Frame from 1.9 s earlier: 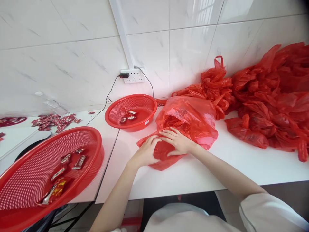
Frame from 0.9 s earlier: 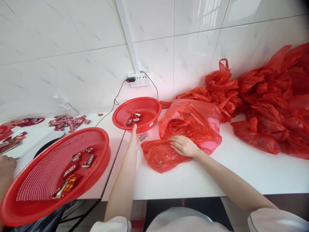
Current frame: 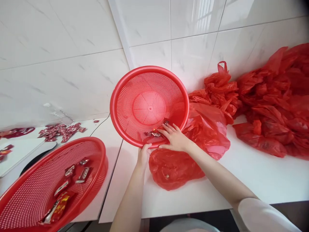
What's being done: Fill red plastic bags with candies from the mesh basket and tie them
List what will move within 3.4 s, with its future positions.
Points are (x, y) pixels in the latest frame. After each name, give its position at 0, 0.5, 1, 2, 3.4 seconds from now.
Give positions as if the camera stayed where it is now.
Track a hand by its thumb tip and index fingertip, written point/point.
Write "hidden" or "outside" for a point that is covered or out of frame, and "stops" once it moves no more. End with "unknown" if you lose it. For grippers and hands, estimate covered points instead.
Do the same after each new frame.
left hand: (151, 142)/(151, 133) (150, 142)/(150, 136) (152, 143)/(152, 137) (154, 144)/(158, 140) (152, 143)/(155, 141)
right hand: (160, 145)/(158, 129) (170, 135)/(167, 135) (168, 138)/(166, 138) (171, 146)/(161, 141) (171, 140)/(164, 140)

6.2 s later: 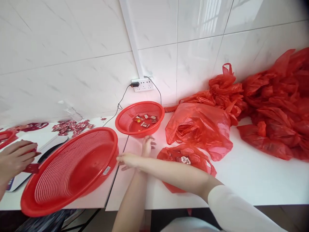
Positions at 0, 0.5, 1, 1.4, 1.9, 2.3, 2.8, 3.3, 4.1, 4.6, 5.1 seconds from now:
red mesh basket: (72, 169) (89, 158) stops
red plastic bag: (186, 161) (187, 168) (188, 164) (200, 144) (193, 134) (186, 142) (180, 144) (179, 136) (178, 138) (176, 144) (184, 138)
right hand: (116, 160)/(112, 162) (199, 149)/(198, 144) (207, 146)/(210, 151) (226, 103)/(219, 103) (188, 127)/(183, 111) (187, 123)/(178, 119) (196, 114)/(194, 114) (196, 139)/(192, 138) (176, 139)/(170, 120) (175, 139)/(171, 136) (183, 126)/(180, 123)

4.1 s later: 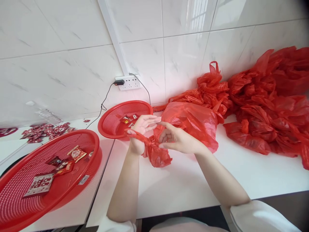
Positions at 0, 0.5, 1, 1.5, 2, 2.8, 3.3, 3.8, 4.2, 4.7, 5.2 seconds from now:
red plastic bag: (157, 150) (158, 154) (168, 144) (167, 150) (171, 146) (168, 151) (171, 153) (191, 162) (252, 143) (256, 146) (256, 146)
left hand: (124, 128)/(155, 118) (135, 121)/(159, 124) (161, 133)/(165, 129) (163, 131)/(159, 130) (160, 133)/(164, 137) (147, 138)/(152, 137) (151, 131)/(151, 133) (158, 132)/(157, 134) (158, 133)/(157, 134) (163, 136)/(163, 138) (167, 131)/(164, 122)
right hand: (161, 145)/(155, 124) (161, 144)/(157, 140) (169, 129)/(167, 126) (165, 134)/(163, 121) (174, 123)/(174, 122) (185, 135)/(185, 136) (169, 147)/(166, 141) (195, 148)/(186, 146) (264, 140)/(261, 130) (185, 141)/(177, 138) (179, 115)/(180, 120)

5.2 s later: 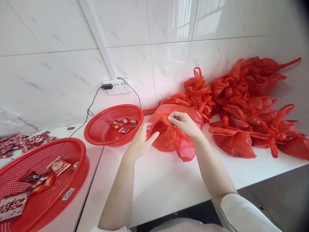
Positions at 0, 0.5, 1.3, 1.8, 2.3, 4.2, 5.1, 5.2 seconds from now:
red plastic bag: (166, 132) (176, 145) (156, 140) (150, 140) (145, 138) (153, 167) (148, 164) (147, 164)
left hand: (158, 134)/(155, 126) (152, 128)/(153, 127) (142, 128)/(139, 127) (143, 135)/(139, 136) (127, 132)/(125, 132) (143, 168)/(145, 159) (135, 151)/(136, 151) (118, 138)/(129, 147)
right hand: (168, 118)/(170, 123) (175, 128)/(176, 118) (171, 128)/(165, 135) (154, 139)/(149, 143) (156, 137)/(150, 140) (174, 157)/(172, 157) (164, 159)/(156, 149) (158, 154)/(152, 143)

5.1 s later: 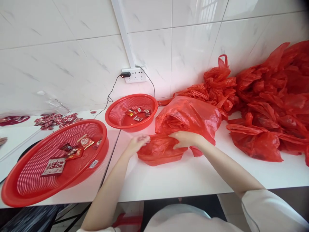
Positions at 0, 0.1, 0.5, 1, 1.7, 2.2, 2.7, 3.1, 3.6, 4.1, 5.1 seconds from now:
red mesh basket: (131, 112) (131, 112) (132, 108) (146, 94) (148, 96) (144, 94) (160, 91) (150, 96) (146, 95) (155, 95) (151, 94)
red plastic bag: (160, 150) (160, 148) (165, 150) (171, 151) stops
small brown candy with white label: hidden hidden (138, 114) (150, 121) (168, 132) (170, 145) (164, 148) stops
red and gold candy packet: hidden hidden hidden (151, 123) (151, 123) (151, 123) (154, 126) (155, 129) (168, 129) (176, 159) (176, 159)
left hand: (149, 136)/(149, 137) (133, 123)/(142, 132) (140, 128)/(143, 125) (152, 131)/(153, 127) (152, 131)/(155, 127) (151, 132)/(153, 128) (155, 134)/(156, 129) (151, 132)/(155, 129) (150, 131)/(156, 130) (156, 134)/(158, 132) (154, 132)/(156, 129)
right hand: (175, 148)/(167, 138) (170, 142)/(164, 131) (168, 146)/(161, 136) (170, 129)/(164, 124) (170, 130)/(161, 127) (171, 150)/(165, 145) (156, 146)/(153, 121) (158, 131)/(155, 128) (169, 126)/(170, 132) (159, 133)/(157, 122) (164, 127)/(162, 118)

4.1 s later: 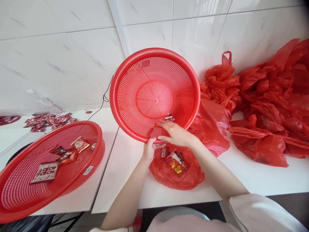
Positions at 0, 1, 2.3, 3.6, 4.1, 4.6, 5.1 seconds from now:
red mesh basket: (49, 169) (49, 169) (49, 169) hidden hidden (126, 114) (126, 114)
red mesh basket: (154, 96) (150, 95) (127, 88) (19, 191) (28, 199) (37, 180) (37, 180)
left hand: (156, 138)/(158, 135) (153, 136)/(155, 131) (149, 134)/(149, 130) unknown
right hand: (159, 137)/(156, 125) (164, 131)/(161, 121) (168, 119)/(166, 119) (105, 180)/(109, 182) (90, 187)/(88, 191) (145, 190)/(140, 191) (204, 165)/(198, 163)

